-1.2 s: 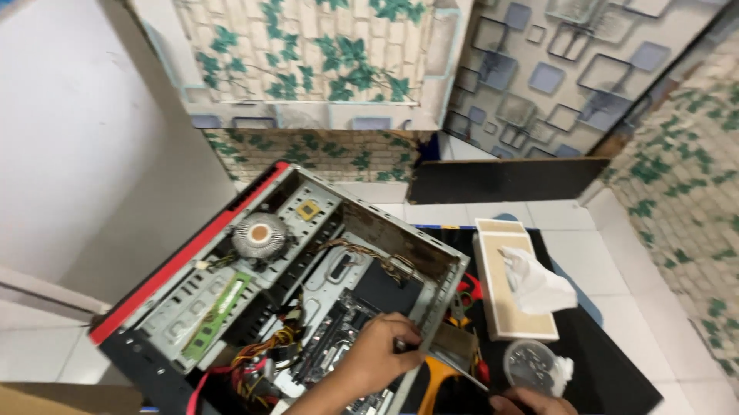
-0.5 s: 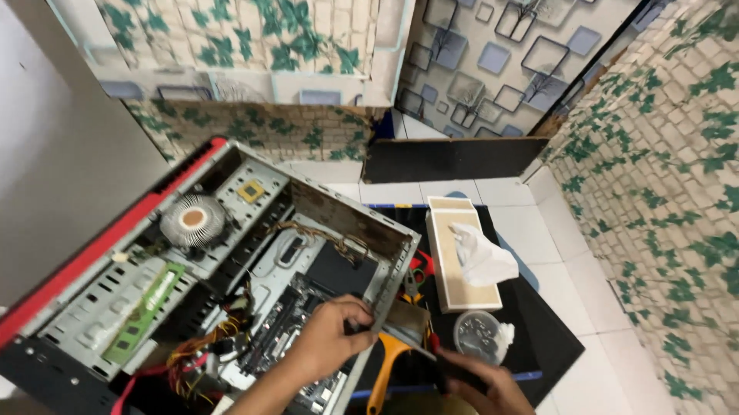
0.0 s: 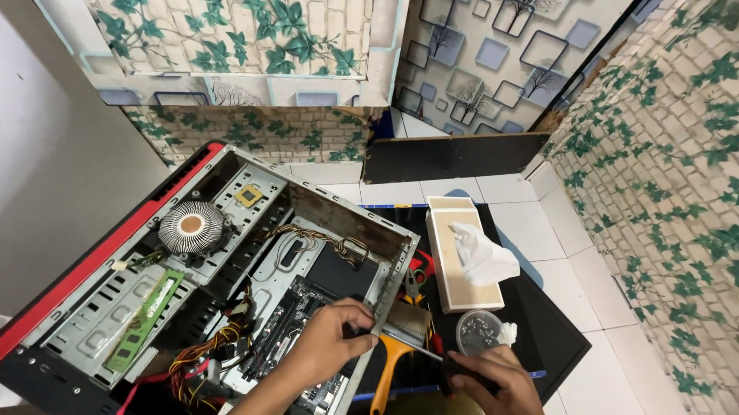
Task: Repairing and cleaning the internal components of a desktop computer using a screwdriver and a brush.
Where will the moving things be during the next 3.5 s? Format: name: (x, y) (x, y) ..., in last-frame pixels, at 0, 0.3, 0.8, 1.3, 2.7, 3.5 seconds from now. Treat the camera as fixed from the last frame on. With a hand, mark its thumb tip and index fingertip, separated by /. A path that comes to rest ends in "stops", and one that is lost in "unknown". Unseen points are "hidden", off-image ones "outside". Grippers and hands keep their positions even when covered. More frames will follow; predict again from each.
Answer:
black-handled screwdriver: (446, 361) (444, 368) (445, 364) (444, 366) (448, 362) (421, 312)
left hand: (377, 341)/(375, 334) (375, 342)/(375, 334) (376, 342)/(376, 334) (376, 341)/(376, 335) (375, 341)/(378, 314) (375, 340)/(379, 317)
right hand: (454, 380)/(450, 353) (459, 371)/(446, 358) (451, 383)/(451, 355) (453, 384)/(453, 357) (453, 379)/(455, 355) (381, 327)/(395, 333)

